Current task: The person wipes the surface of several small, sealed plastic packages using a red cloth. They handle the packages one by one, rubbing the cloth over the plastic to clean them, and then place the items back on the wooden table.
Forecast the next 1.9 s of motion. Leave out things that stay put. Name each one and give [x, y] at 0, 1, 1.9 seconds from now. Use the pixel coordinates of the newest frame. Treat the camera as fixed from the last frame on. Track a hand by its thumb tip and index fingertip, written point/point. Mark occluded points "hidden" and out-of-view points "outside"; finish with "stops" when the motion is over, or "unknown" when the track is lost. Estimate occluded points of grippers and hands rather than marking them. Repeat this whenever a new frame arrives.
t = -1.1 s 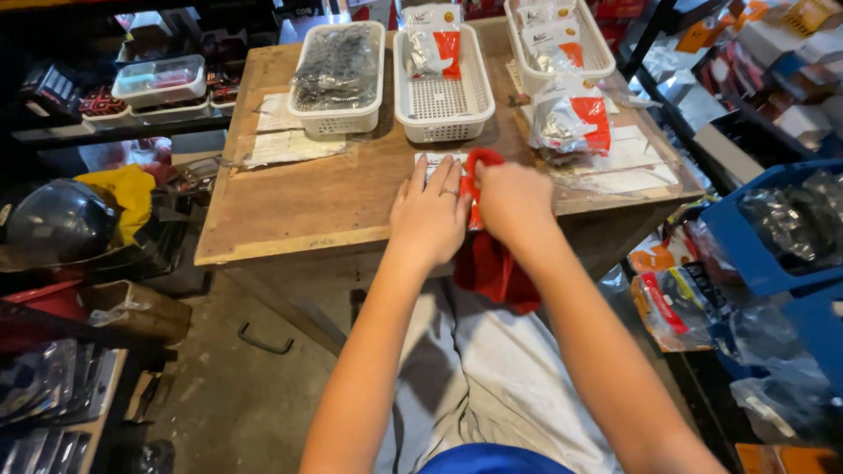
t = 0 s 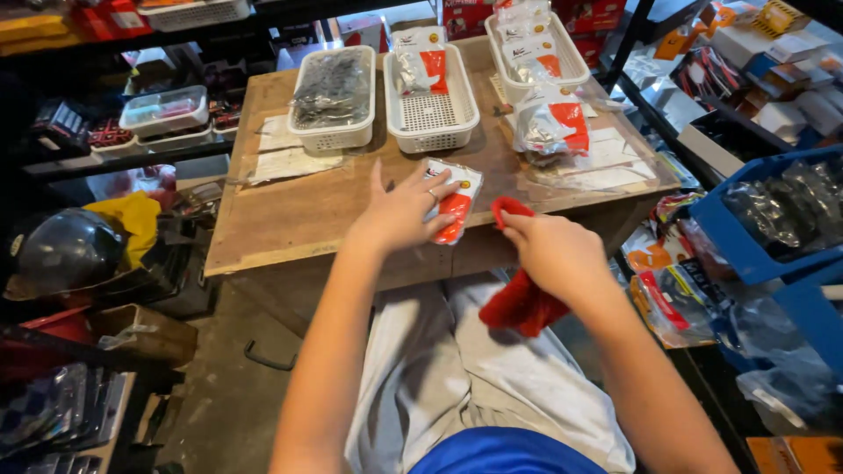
red cloth: [522, 295] [497, 275] [511, 278]
small white and red plastic package: [450, 200] [415, 194] [450, 214]
left hand: [451, 217]/[454, 188] [472, 207]/[458, 165] [469, 232]/[438, 186]
right hand: [515, 232]/[504, 226] [486, 216]/[480, 207] [500, 230]/[491, 225]

